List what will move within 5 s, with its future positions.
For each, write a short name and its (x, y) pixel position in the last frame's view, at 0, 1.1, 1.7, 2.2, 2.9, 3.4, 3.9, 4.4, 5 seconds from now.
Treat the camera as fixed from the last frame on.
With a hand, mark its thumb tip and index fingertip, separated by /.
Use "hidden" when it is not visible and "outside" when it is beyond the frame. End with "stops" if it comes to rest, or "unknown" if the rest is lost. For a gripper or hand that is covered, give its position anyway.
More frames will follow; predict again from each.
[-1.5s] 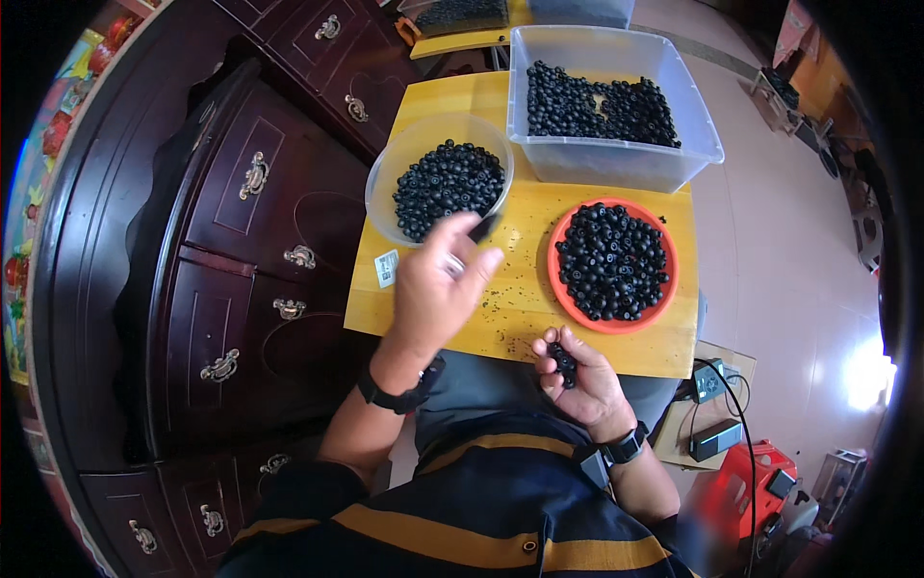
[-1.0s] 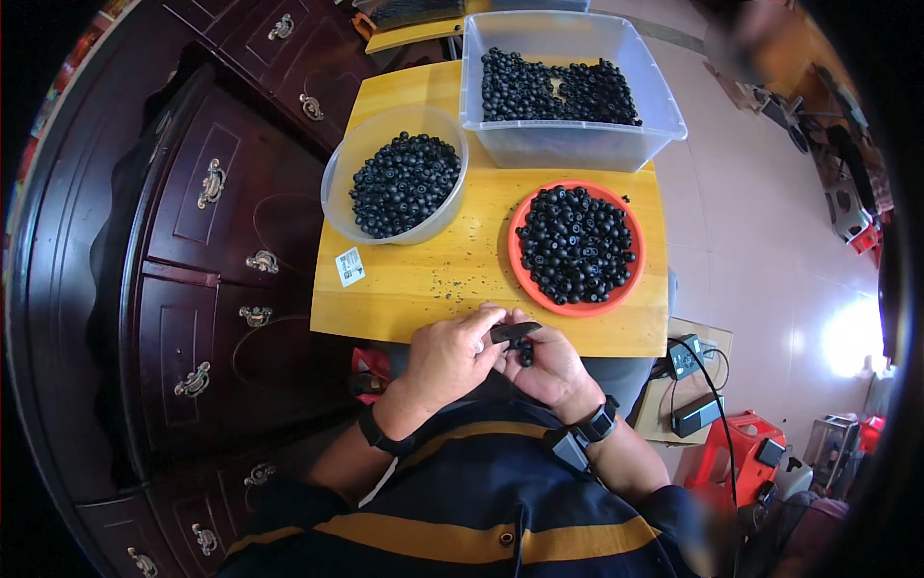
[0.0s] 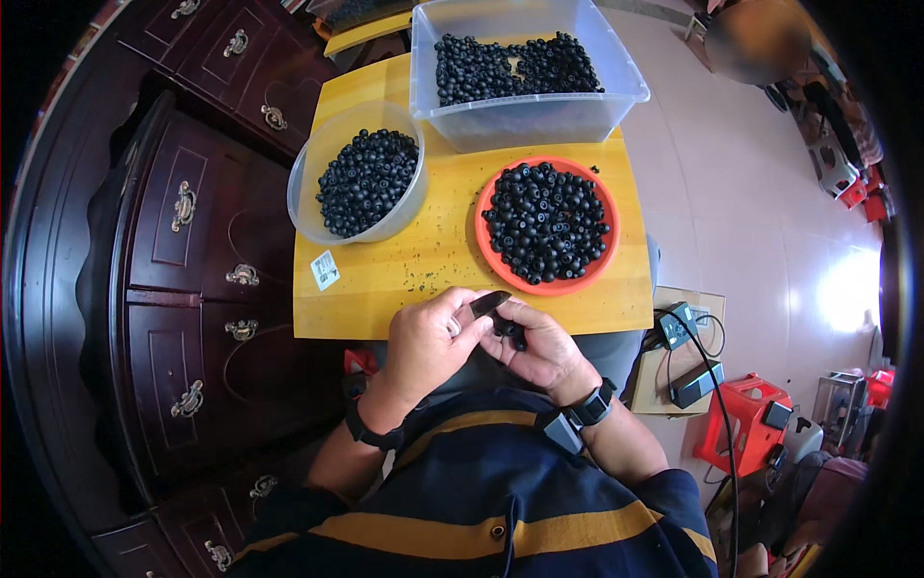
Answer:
small paring knife: (475, 309) (486, 301) (495, 306) (481, 304) (421, 254) (506, 338) (492, 315) (492, 314) (477, 307)
left hand: (485, 320)/(477, 305) (516, 328)/(480, 313) (519, 326)/(482, 318) (500, 315)/(485, 304) (439, 264)/(424, 230) (495, 339)/(503, 310) (496, 323)/(493, 300) (502, 330)/(487, 317) (498, 328)/(484, 328)
right hand: (503, 298)/(489, 297) (529, 302)/(516, 295) (521, 308)/(510, 296) (518, 295)/(511, 295) (511, 293)/(483, 300) (515, 296)/(479, 295) (513, 300)/(497, 297) (505, 303)/(503, 309) (507, 309)/(502, 312)

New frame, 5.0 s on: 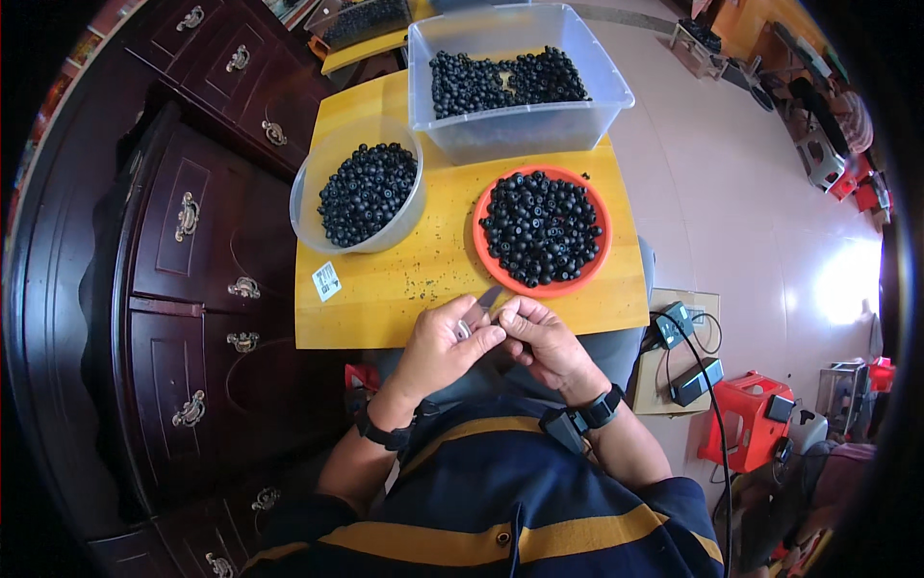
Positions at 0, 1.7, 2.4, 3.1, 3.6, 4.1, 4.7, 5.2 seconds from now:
small paring knife: (476, 311) (508, 311) (503, 312) (497, 313) (545, 303) (596, 415) (524, 355) (497, 332)
left hand: (498, 330)/(484, 331) (522, 327)/(489, 314) (521, 327)/(487, 317) (502, 318)/(497, 303) (512, 321)/(499, 295) (527, 410)/(535, 365) (547, 447)/(549, 396) (503, 348)/(501, 323)
right hand: (505, 311)/(501, 315) (518, 309)/(508, 309) (515, 310)/(512, 309) (520, 298)/(506, 314) (516, 308)/(497, 317) (534, 304)/(519, 307) (531, 293)/(511, 301) (536, 289)/(490, 291)

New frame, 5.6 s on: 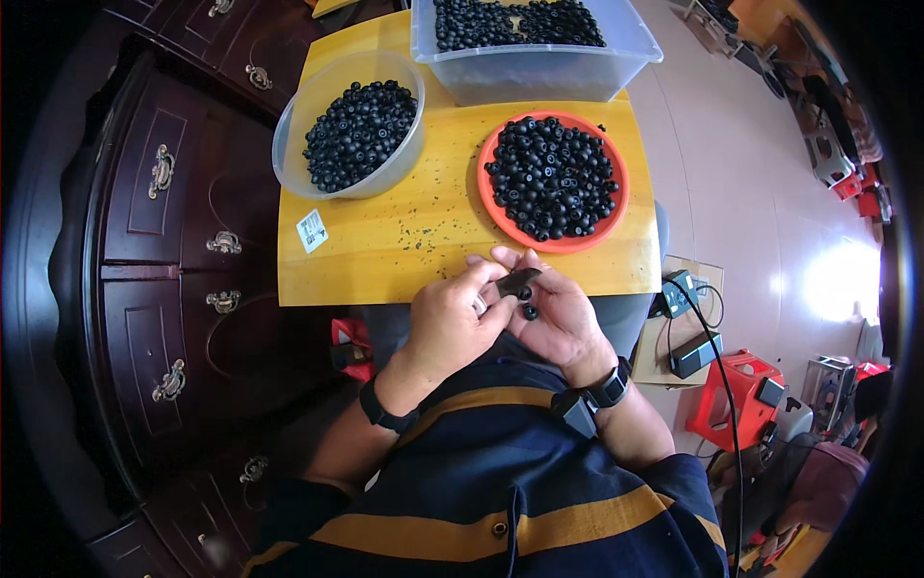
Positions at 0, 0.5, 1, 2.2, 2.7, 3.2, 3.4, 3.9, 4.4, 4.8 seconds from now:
small paring knife: (504, 288) (491, 288) (478, 304) (498, 289) (497, 293) (471, 266) (504, 291) (466, 267) (464, 271) (477, 272)
left hand: (512, 302)/(505, 278) (509, 295)/(496, 279) (505, 296)/(495, 282) (515, 301)/(481, 297) (502, 302)/(496, 279) (480, 277)/(479, 252) (499, 296)/(511, 271) (494, 281)/(504, 263) (498, 285)/(510, 268) (503, 287)/(482, 279)
right hand: (535, 252)/(497, 252) (514, 271)/(509, 275) (515, 275)/(507, 276) (522, 281)/(512, 277) (512, 282)/(512, 285) (542, 242)/(489, 253) (539, 244)/(482, 257) (516, 269)/(495, 264) (513, 274)/(506, 274) (522, 270)/(519, 274)

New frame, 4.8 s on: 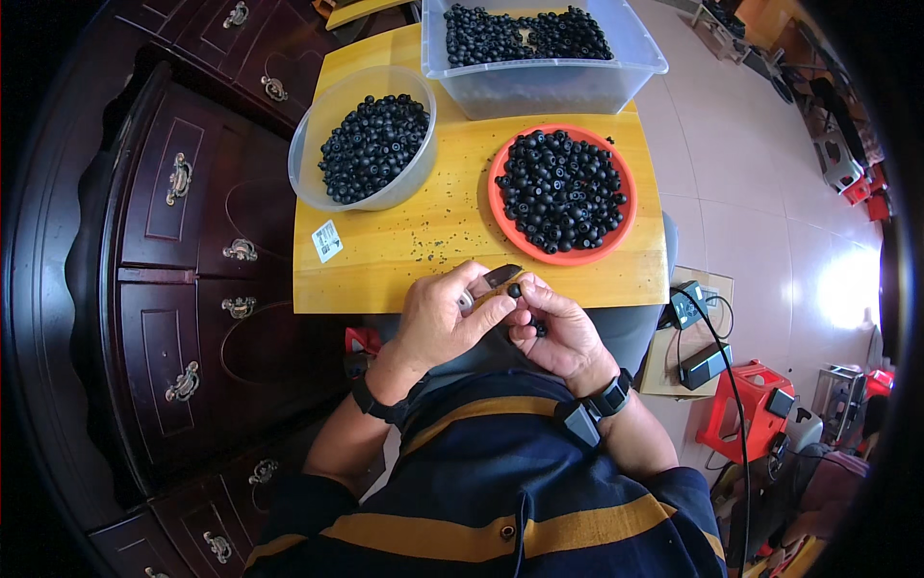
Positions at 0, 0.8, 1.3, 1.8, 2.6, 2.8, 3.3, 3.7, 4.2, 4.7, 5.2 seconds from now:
small paring knife: (487, 283) (499, 289) (502, 293) (487, 277) (512, 308) (499, 294) (472, 279) (481, 282) (500, 294) stops
left hand: (511, 298)/(491, 290) (527, 313)/(490, 299) (521, 308)/(494, 302) (493, 283)/(491, 268) (517, 318)/(520, 293) (507, 309)/(502, 296) (506, 304)/(512, 295) (508, 302)/(499, 297) (526, 320)/(496, 301) (527, 316)/(495, 306) (523, 315)/(494, 313)
right hand: (530, 282)/(528, 285) (526, 291)/(526, 291) (529, 293)/(524, 289) (529, 285)/(518, 284) (545, 261)/(497, 261) (534, 273)/(505, 273) (522, 290)/(512, 291) (532, 283)/(522, 287) (526, 292)/(516, 287) (524, 294)/(520, 289) (530, 288)/(526, 288)

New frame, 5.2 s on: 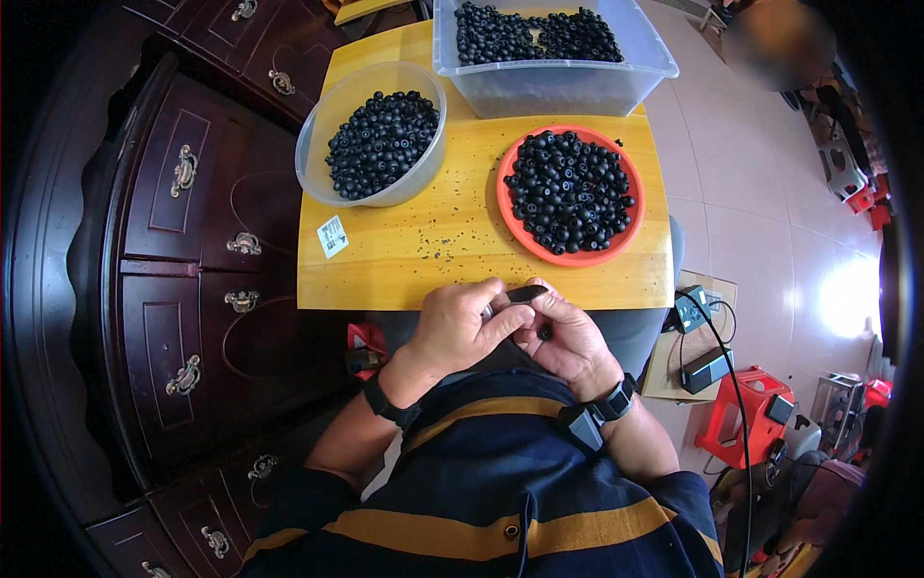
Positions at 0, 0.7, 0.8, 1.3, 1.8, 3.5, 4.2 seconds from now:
small paring knife: (510, 296) (347, 202) (408, 235) (536, 326) (487, 285) (511, 294) (500, 278)
left hand: (530, 315)/(500, 312) (405, 197)/(380, 170) (446, 238)/(426, 203) (537, 335)/(540, 309) (511, 297)/(507, 293) (531, 310)/(496, 306) (503, 280)/(495, 267)
right hand: (537, 289)/(533, 288) (547, 268)/(519, 278) (548, 260)/(513, 270) (557, 260)/(508, 265) (532, 292)/(521, 281) (531, 287)/(526, 287) (530, 282)/(520, 287)

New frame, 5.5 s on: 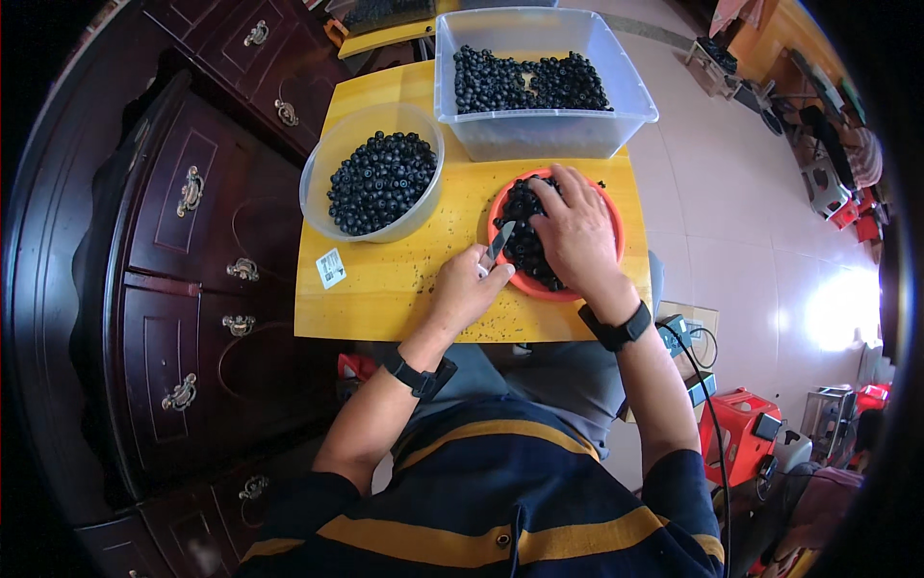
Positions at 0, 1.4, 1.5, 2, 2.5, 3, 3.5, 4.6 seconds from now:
small paring knife: (494, 250) (491, 244) (491, 244) (490, 245) (491, 240) (487, 244) (466, 256) (495, 319)
handful of dark berries: hidden hidden hidden hidden hidden hidden (592, 274) (525, 352)
left hand: (509, 269)/(492, 270) (505, 265)/(490, 269) (505, 264)/(490, 269) (503, 266)/(489, 269) (504, 263)/(490, 264) (503, 263)/(492, 264) (488, 275)/(481, 271) (517, 332)/(512, 318)
right hand: (542, 219)/(542, 182) (523, 225)/(530, 212) (522, 224)/(531, 209) (535, 212)/(550, 198) (545, 210)/(558, 195) (570, 189)/(580, 193) (617, 238)/(605, 227) (527, 312)/(509, 318)

